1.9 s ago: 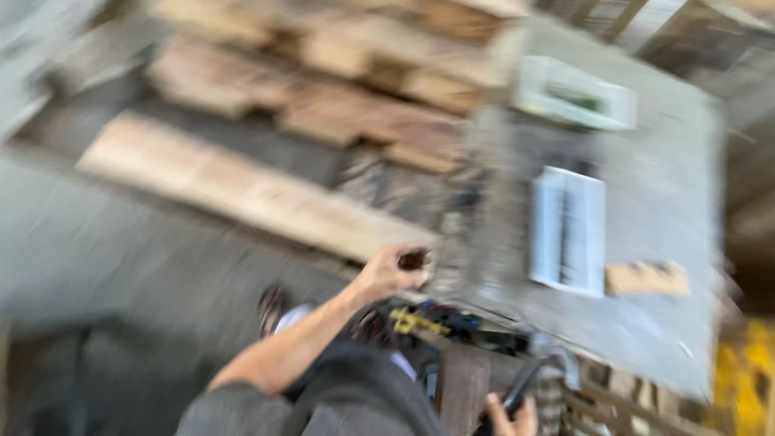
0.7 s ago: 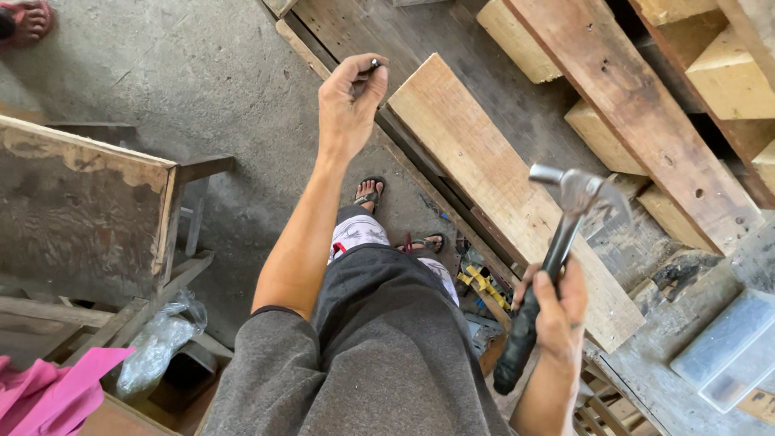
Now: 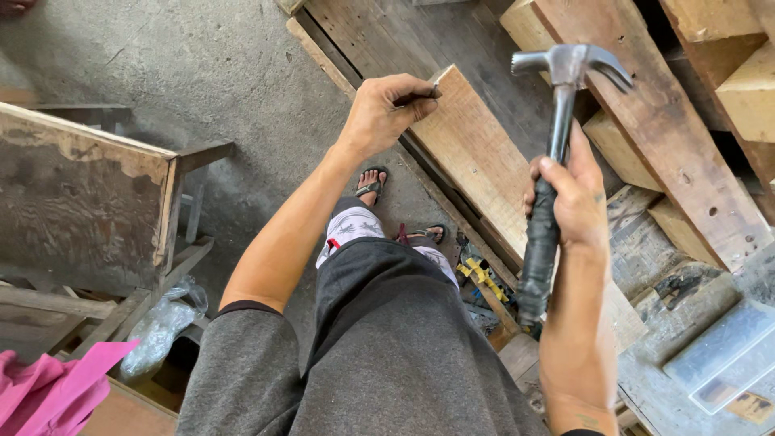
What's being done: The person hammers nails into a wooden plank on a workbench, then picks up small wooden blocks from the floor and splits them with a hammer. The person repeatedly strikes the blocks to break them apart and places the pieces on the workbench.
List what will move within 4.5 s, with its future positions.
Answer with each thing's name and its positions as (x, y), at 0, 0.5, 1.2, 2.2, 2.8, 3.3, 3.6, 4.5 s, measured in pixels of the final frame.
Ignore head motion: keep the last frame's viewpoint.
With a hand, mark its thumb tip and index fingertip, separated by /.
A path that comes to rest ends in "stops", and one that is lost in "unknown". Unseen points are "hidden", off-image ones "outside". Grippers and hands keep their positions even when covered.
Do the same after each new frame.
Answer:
claw hammer with black grip: (553, 176) (547, 250) (520, 258) (648, 203) (712, 257) (714, 240) (519, 184) (724, 334)
dark metal nail: (420, 93) (398, 94) (443, 89) (457, 87) stops
left hand: (435, 106)/(434, 94) (414, 104)/(417, 92) (452, 94)/(449, 83) (438, 115)/(411, 59) (440, 113)/(422, 75) (435, 114)/(419, 76) (435, 104)/(421, 71) (438, 105)/(423, 72)
right hand: (543, 166)/(564, 112) (545, 254)/(577, 216) (513, 259)/(547, 221) (563, 231)/(652, 204) (623, 253)/(614, 228) (684, 262)/(679, 244) (516, 181)/(539, 143) outside

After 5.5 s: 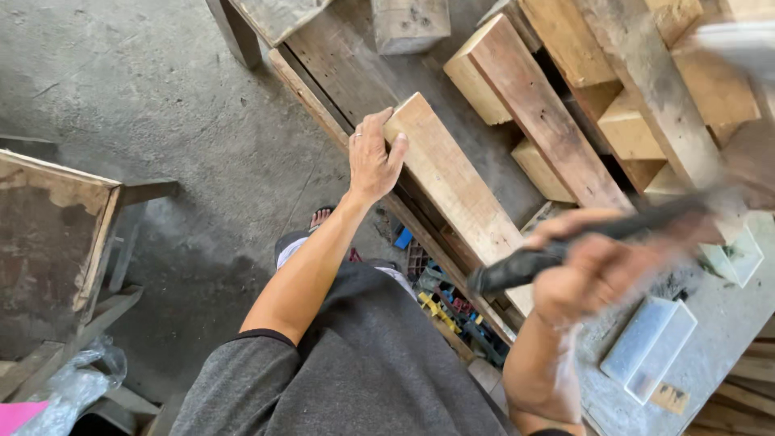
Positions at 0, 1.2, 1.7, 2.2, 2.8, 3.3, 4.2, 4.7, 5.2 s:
claw hammer with black grip: (642, 224) (467, 234) hidden hidden (618, 376) (654, 350) (654, 350) (654, 350) hidden
long pale wooden plank: (480, 220) (480, 220) (480, 220) (480, 220) (480, 220) (558, 258) (602, 134) (579, 88) (579, 88)
left hand: (401, 138)/(389, 111) (364, 102)/(368, 88) (416, 141)/(415, 104) (449, 206)/(456, 170) (437, 198)/(432, 162) (389, 159)/(352, 126) (492, 1)/outside (414, 144)/(387, 111) (286, 391)/(273, 393)
right hand: (588, 240)/(564, 228) (461, 223)/(483, 190) unknown

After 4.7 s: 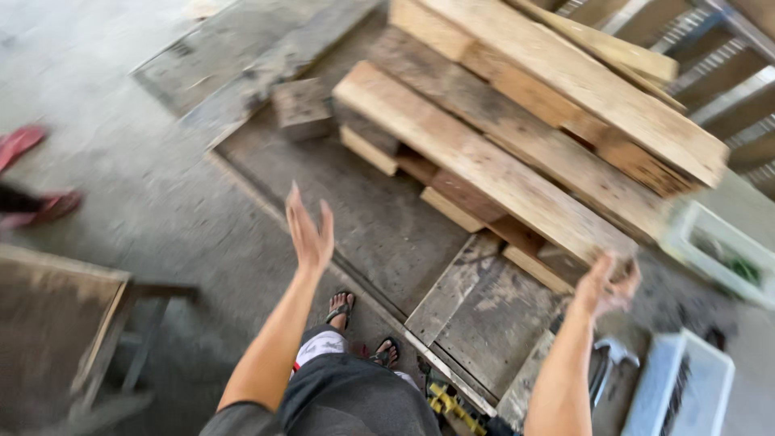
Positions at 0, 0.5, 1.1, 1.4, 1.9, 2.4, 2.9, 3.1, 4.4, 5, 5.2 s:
grey-beige wooden block: (223, 34) (223, 34) (223, 34) (223, 34) (223, 34) (223, 34) (223, 34) (223, 34) (223, 34) (213, 57) (209, 52)
dark-stained wooden block: hidden hidden hidden hidden (273, 66) (273, 66) (273, 66) (273, 66) (273, 66) (272, 92) (242, 102)
left hand: (324, 208)/(294, 185) outside (185, 372)/(181, 362) outside (112, 334)/(110, 339) (76, 214)/(81, 221) (26, 47)/(27, 49) (64, 29)/(63, 28) (223, 41)/(246, 41) (194, 57)/(226, 54) (185, 50)/(219, 50)

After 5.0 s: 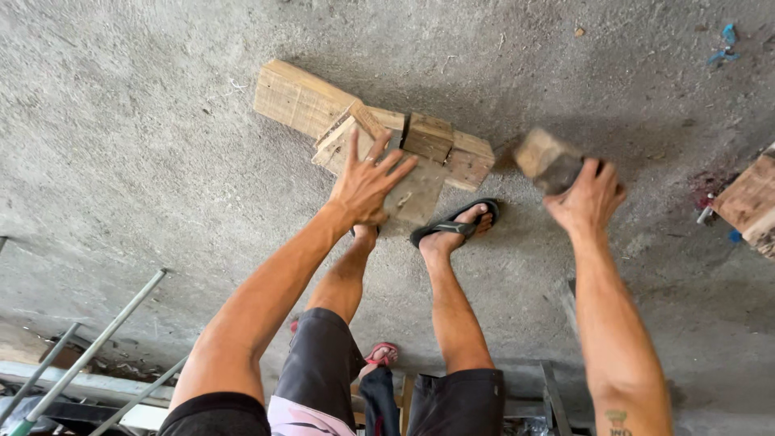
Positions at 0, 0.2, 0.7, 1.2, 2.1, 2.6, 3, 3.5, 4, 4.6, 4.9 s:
grey-beige wooden block: (409, 194) (399, 195) (398, 223) (346, 225) (302, 138) (403, 403) outside outside outside outside outside
reddish-tan chipped wooden block: (345, 139) (345, 139) (345, 139) (345, 139) (352, 178) (442, 372) outside outside outside outside outside
dark-stained wooden block: (549, 161) (514, 229) (462, 243) (442, 250) (391, 221) (465, 396) outside outside outside outside outside
left hand: (383, 217)/(415, 157) (371, 231)/(400, 165) (377, 253)/(388, 195) (341, 258)/(313, 202) (282, 165)/(301, 143) outside/(366, 336) outside outside outside outside outside
right hand: (540, 197)/(586, 149) (512, 260)/(552, 226) (458, 275)/(493, 245) (441, 261)/(466, 249) (379, 236)/(419, 220) outside/(478, 415) outside outside outside outside outside

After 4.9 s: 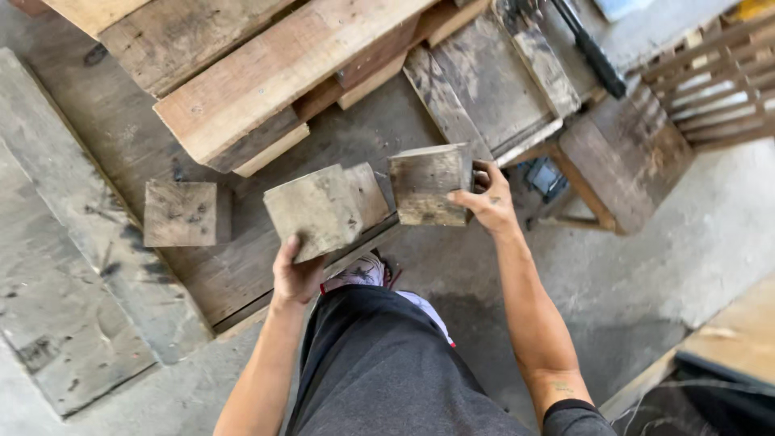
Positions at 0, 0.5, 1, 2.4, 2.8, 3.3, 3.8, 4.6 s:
grey-beige wooden block: (312, 213) (295, 221) (314, 212) (330, 215) (330, 218) (350, 197) (362, 192) (375, 182)
reddish-tan chipped wooden block: (363, 196) (424, 147) stops
dark-stained wooden block: (431, 184) (519, 107) (521, 93) stops
left hand: (288, 239)/(304, 217) (279, 249)/(282, 213) (309, 243)/(316, 204) (321, 245)/(311, 236) (314, 258)/(324, 238) (380, 218)/(328, 224) (393, 219)/(345, 200) (374, 175)/(325, 161)
right hand: (452, 197)/(469, 162) (545, 104)/(552, 79) (512, 122)/(526, 80) (510, 132)/(523, 74) stops

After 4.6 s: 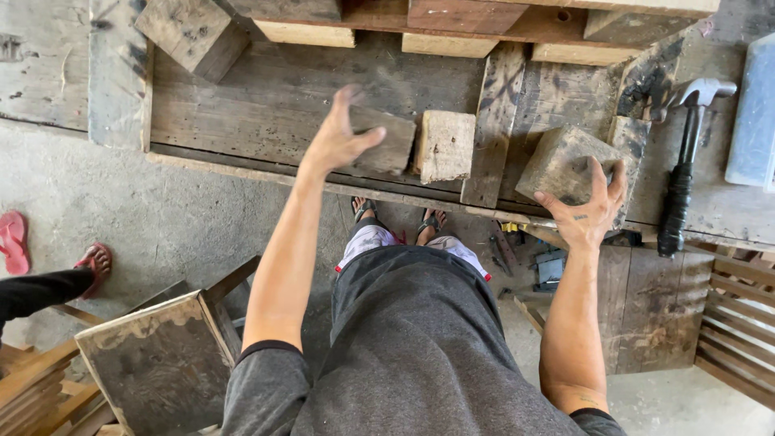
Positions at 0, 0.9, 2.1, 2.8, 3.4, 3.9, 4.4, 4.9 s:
grey-beige wooden block: (381, 140) (387, 138) (377, 131) (369, 129) (363, 128) (324, 128) (282, 127) (282, 125)
reddish-tan chipped wooden block: (444, 147) (449, 143) (440, 133) (372, 125) stops
dark-stained wooden block: (569, 168) (582, 176) (582, 176) (582, 176) (558, 174) (455, 149) (414, 132) (433, 119)
left hand: (382, 132)/(355, 86) (383, 129)/(358, 96) (378, 149)/(343, 91) (363, 170)/(351, 94) (410, 190)/(405, 132) (361, 173)/(372, 100) (337, 169)/(333, 91) (335, 162)/(334, 92)
right hand: (537, 196)/(592, 161) (455, 169)/(471, 108) (457, 123)/(466, 125) (494, 197)/(522, 159) (542, 218)/(581, 148) (455, 192)/(462, 122) (422, 178)/(417, 104) (445, 119)/(441, 89)

